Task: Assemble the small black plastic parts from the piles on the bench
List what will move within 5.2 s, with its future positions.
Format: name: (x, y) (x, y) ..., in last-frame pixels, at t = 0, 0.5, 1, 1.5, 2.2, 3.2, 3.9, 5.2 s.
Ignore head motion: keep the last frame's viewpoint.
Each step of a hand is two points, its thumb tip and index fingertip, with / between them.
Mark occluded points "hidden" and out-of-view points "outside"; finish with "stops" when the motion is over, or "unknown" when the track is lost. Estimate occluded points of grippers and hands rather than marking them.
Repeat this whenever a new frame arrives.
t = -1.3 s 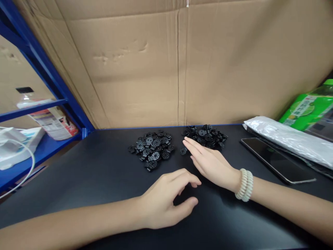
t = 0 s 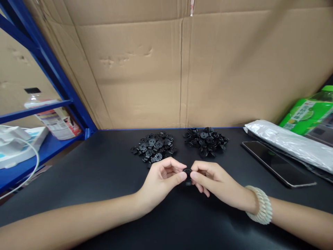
black plastic disc part: (188, 176) (189, 181) (165, 144) hidden hidden hidden hidden hidden
black plastic disc part: hidden hidden hidden hidden hidden (217, 145) (191, 172) (191, 183)
left hand: (190, 175)/(186, 171) (193, 179)/(187, 176) (166, 142)/(167, 141) (150, 132)/(153, 131) (187, 189)/(196, 189) (186, 190)/(195, 191) (196, 183)/(196, 172) (192, 182)/(192, 176)
right hand: (188, 174)/(194, 184) (189, 176)/(196, 186) (192, 173)/(192, 182) (190, 174)/(192, 188) (211, 151)/(208, 149) (215, 141)/(220, 147) (197, 188)/(202, 179) (191, 182)/(201, 193)

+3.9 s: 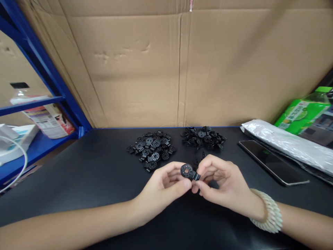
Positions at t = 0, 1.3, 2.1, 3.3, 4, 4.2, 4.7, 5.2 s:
black plastic disc part: (189, 172) (188, 183) (187, 185) hidden hidden hidden hidden hidden
black plastic disc part: (199, 159) (199, 159) (199, 159) (199, 159) (199, 159) (197, 161) (186, 174) (189, 178)
left hand: (194, 183)/(194, 172) (190, 182)/(190, 176) (189, 185)/(189, 178) (150, 133)/(151, 131) (186, 196)/(197, 192) (186, 194)/(196, 190) (189, 177)/(187, 168) (189, 175)/(188, 170)
right hand: (195, 189)/(200, 180) (189, 182)/(199, 193) (189, 184)/(196, 196) (187, 181)/(190, 194) (205, 158)/(200, 153) (204, 159)/(202, 162) (190, 172)/(194, 180) (189, 173)/(196, 183)

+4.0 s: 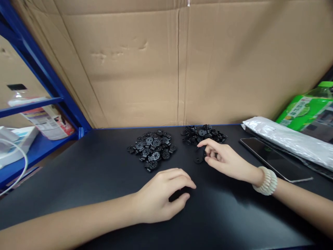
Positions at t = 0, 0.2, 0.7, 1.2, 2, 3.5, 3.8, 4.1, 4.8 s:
black plastic disc part: (198, 158) (197, 160) (187, 173) (189, 178) (189, 177) (166, 166) (166, 166) hidden hidden
left hand: (187, 195)/(198, 192) (187, 193)/(197, 189) (190, 177)/(188, 168) (189, 175)/(189, 169) (189, 174)/(191, 169) (192, 199)/(195, 197) (181, 191)/(190, 188) (182, 187)/(191, 183) (184, 179)/(189, 172)
right hand: (205, 157)/(200, 152) (205, 158)/(202, 160) (190, 171)/(195, 179) (190, 172)/(197, 182) (190, 172)/(198, 181) (205, 130)/(203, 137) (223, 131)/(227, 138) (212, 146)/(204, 140) (204, 156)/(207, 155)

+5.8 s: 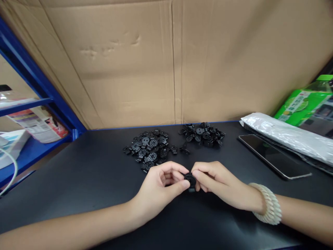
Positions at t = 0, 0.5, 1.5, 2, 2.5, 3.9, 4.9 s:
black plastic disc part: (184, 149) (184, 149) (184, 149) (184, 160) (185, 173) (189, 179) hidden
left hand: (191, 183)/(188, 174) (192, 184)/(190, 179) (184, 193)/(195, 188) (183, 175)/(180, 163) (188, 174)/(181, 179) (187, 177)/(186, 184) (188, 197)/(192, 196)
right hand: (192, 173)/(199, 191) (191, 175)/(199, 192) (197, 167)/(187, 156) (199, 168)/(188, 165) (194, 176)/(190, 168) (189, 178)/(192, 187) (184, 146)/(182, 152)

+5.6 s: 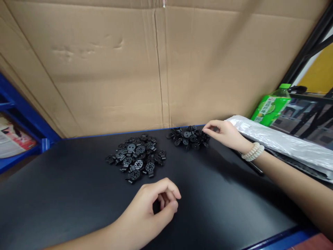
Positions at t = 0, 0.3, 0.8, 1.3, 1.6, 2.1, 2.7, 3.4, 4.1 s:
black plastic disc part: hidden (200, 136) (188, 162) (170, 178) (168, 181) (172, 188) (173, 191) (157, 160) hidden
left hand: (175, 202)/(179, 204) (175, 204)/(179, 206) (178, 195)/(179, 187) (169, 178)/(174, 174) (168, 179)/(166, 173) (173, 187)/(172, 183) (172, 183)/(170, 182) (181, 212)/(170, 222) (183, 211)/(173, 220)
right hand: (204, 130)/(204, 134) (201, 133)/(203, 136) (189, 151)/(192, 153) (178, 190)/(180, 190) (174, 191)/(177, 186) (171, 190)/(180, 189) (171, 181)/(181, 198) (154, 151)/(158, 157) (202, 144)/(201, 142)

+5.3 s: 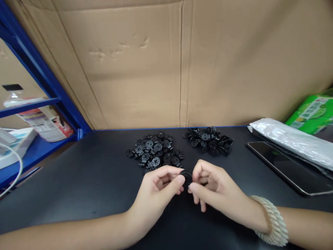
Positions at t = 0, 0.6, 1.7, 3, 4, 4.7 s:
black plastic disc part: (186, 181) (190, 187) hidden hidden hidden hidden
black plastic disc part: hidden hidden hidden (196, 188) (194, 194) (172, 155)
left hand: (186, 177)/(187, 175) (188, 182)/(192, 185) (197, 200)/(189, 211) (198, 205)/(197, 191) (193, 189)/(189, 198) (198, 204)/(193, 221)
right hand: (187, 185)/(195, 184) (190, 181)/(196, 199) (226, 135)/(225, 136) (195, 185)/(201, 188) (193, 192)/(201, 203) (173, 151)/(174, 156)

